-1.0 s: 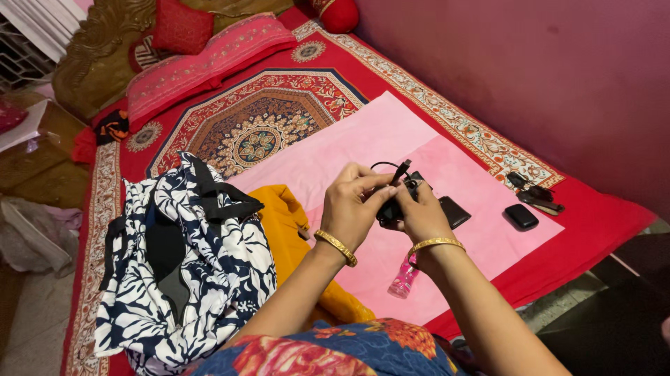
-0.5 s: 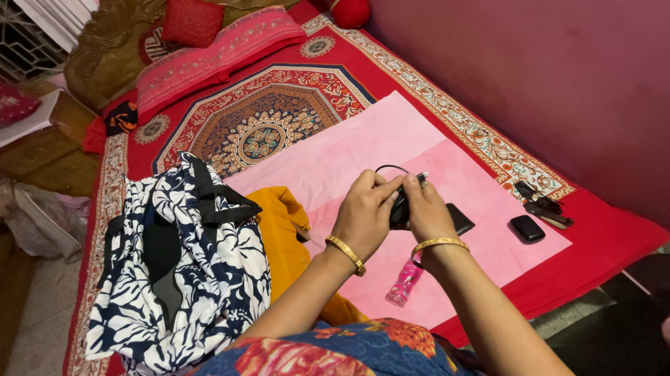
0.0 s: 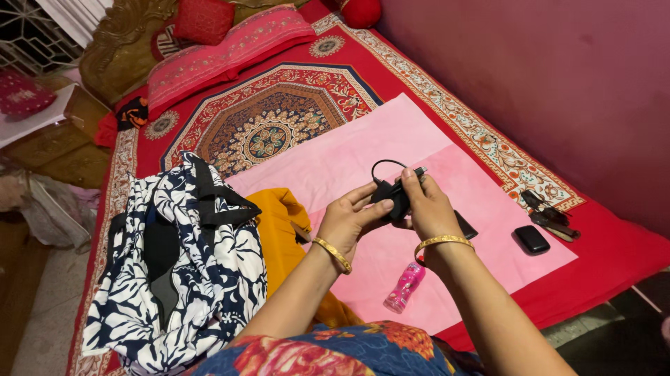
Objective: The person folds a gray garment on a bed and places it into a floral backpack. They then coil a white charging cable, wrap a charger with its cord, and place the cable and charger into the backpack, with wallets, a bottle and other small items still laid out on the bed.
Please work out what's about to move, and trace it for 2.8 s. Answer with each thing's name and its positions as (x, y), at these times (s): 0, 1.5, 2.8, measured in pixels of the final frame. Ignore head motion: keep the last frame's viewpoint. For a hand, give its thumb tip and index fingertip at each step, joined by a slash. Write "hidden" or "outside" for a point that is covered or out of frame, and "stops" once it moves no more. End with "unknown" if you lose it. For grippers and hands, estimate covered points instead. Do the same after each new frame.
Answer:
black charger with cord: (395, 201) (375, 214) (246, 234)
left hand: (387, 206)/(375, 182) (364, 217)/(361, 199) (209, 214)/(213, 203)
right hand: (408, 170)/(396, 185) (383, 195)/(376, 201) (257, 216)/(255, 227)

